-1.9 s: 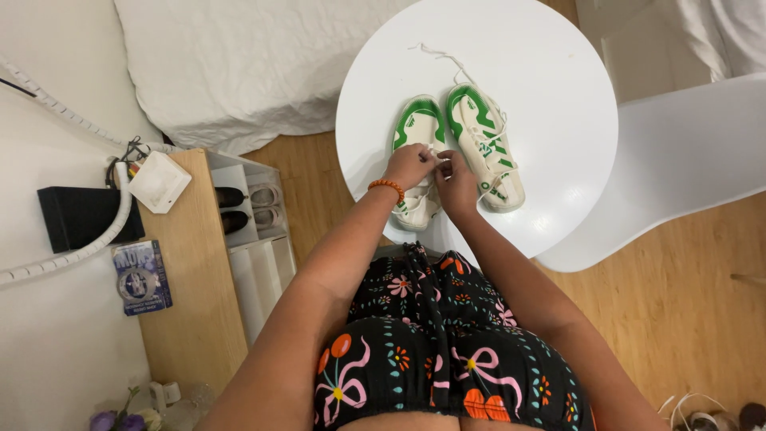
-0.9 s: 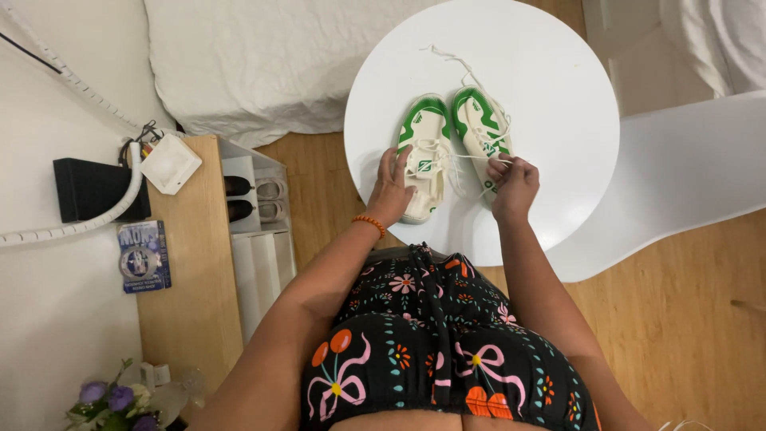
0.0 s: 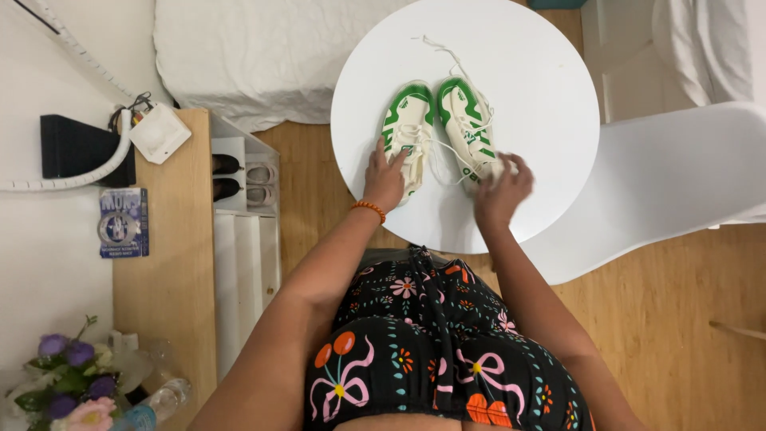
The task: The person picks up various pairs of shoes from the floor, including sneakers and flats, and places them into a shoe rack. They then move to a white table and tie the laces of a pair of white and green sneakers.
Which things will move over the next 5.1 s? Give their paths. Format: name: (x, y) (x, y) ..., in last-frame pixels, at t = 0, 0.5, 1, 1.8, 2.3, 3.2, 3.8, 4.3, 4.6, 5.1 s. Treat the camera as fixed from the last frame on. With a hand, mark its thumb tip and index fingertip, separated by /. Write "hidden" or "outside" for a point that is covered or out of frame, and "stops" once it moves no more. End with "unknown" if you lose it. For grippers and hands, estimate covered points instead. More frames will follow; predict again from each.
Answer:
left hand: (397, 175)/(404, 150) (415, 189)/(417, 159) (413, 188)/(414, 157) (399, 169)/(395, 151) (388, 160)/(390, 143) (387, 160)/(385, 144) (388, 158)/(389, 136) (383, 162)/(387, 144) (382, 159)/(384, 146) (379, 160)/(381, 146)
right hand: (496, 178)/(511, 157) (453, 167)/(455, 159) (467, 173)/(467, 168) (453, 177)/(453, 162) (447, 178)/(453, 175) (525, 137)/(521, 132) (421, 151)/(407, 138) (403, 164)/(406, 158) (407, 174)/(407, 164) (386, 145)/(381, 134)

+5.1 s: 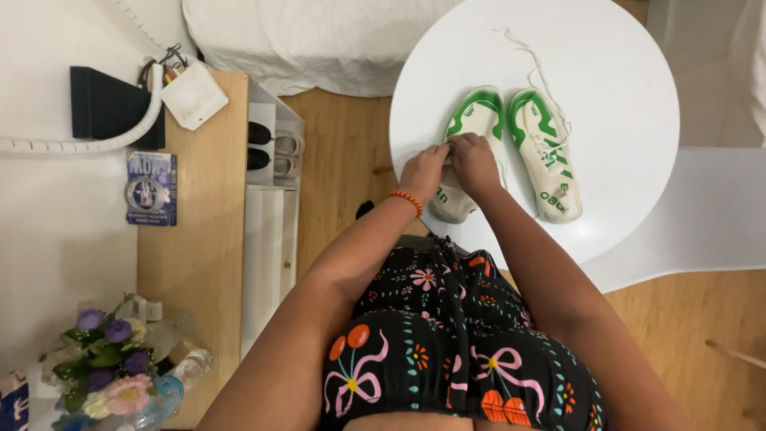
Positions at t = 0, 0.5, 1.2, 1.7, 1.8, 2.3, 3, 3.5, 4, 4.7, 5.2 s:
left hand: (442, 166)/(446, 151) (447, 170)/(452, 151) (447, 182)/(449, 154) (451, 171)/(449, 156) (452, 167)/(449, 155) (445, 163)/(447, 155) stops
right hand: (455, 154)/(450, 140) (462, 162)/(463, 156) (455, 153)/(458, 142) (480, 142)/(479, 137) (480, 146)/(478, 133) (466, 158)/(465, 152) (470, 147)/(469, 145) (460, 154)/(459, 151) (460, 166)/(455, 160) (452, 162)/(451, 156) (467, 181)/(462, 183)

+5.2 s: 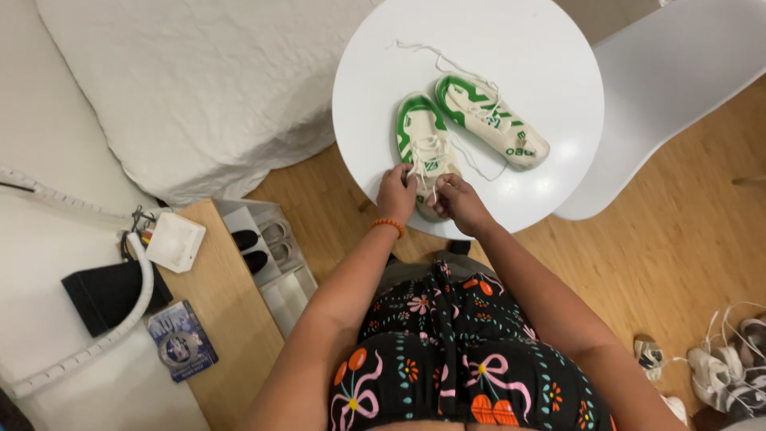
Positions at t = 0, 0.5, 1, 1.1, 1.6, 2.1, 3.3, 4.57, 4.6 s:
left hand: (414, 179)/(410, 170) (418, 186)/(410, 173) (431, 194)/(427, 186) (440, 193)/(430, 195) (409, 189)/(407, 191) (408, 183)/(400, 173) (426, 161)/(418, 158) (445, 165)/(443, 151) (450, 165)/(448, 150)
right hand: (439, 180)/(436, 184) (465, 230)/(463, 233) (480, 255)/(478, 257) (477, 247)/(474, 245) (453, 208)/(452, 188) (444, 194)/(447, 174) (468, 157)/(464, 139) (503, 128)/(492, 109) (500, 128)/(488, 109)

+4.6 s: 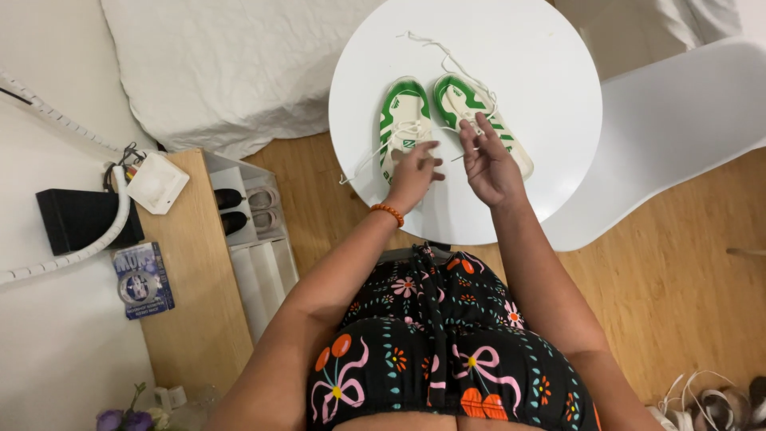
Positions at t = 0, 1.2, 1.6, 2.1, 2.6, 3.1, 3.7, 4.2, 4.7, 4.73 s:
left hand: (429, 163)/(432, 148) (419, 154)/(415, 152) (420, 153)/(416, 150) (419, 162)/(412, 151) (411, 166)/(412, 156) (412, 155)/(408, 144) (416, 161)/(415, 149) (416, 153)/(423, 148) stops
right hand: (482, 135)/(477, 114) (441, 144)/(436, 147) (442, 145)/(440, 146) (429, 139)/(430, 135) (427, 139)/(431, 138) (489, 106)/(491, 105) (455, 149)/(453, 148) (433, 158)/(436, 160) stops

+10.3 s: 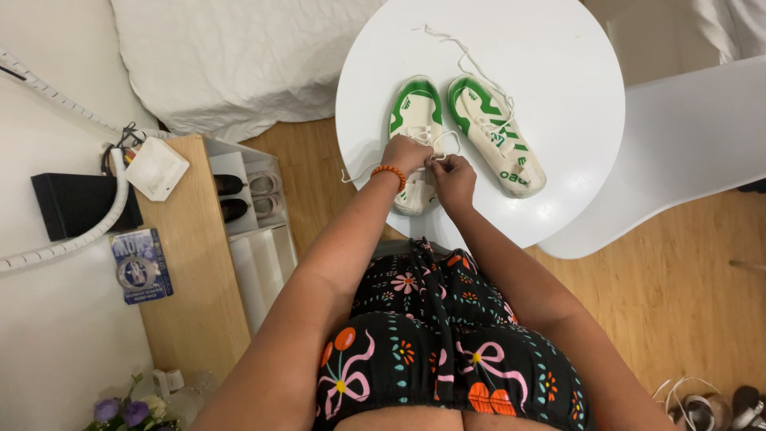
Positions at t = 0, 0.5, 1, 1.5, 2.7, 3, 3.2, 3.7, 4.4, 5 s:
left hand: (428, 153)/(424, 163) (429, 155)/(424, 165) (432, 157)/(428, 164) (428, 141)/(423, 147) (412, 179)/(435, 155) (407, 174)/(435, 152) (413, 172)/(426, 146) (403, 170)/(389, 169) (387, 165)/(383, 164) (411, 133)/(418, 122)
right hand: (430, 162)/(437, 164) (431, 162)/(441, 164) (436, 159)/(441, 156) (429, 159)/(441, 146) (438, 204)/(440, 215) (436, 216)/(449, 230) (433, 219)/(449, 229) (427, 189)/(433, 205) (454, 179)/(466, 173) (456, 174)/(457, 162)

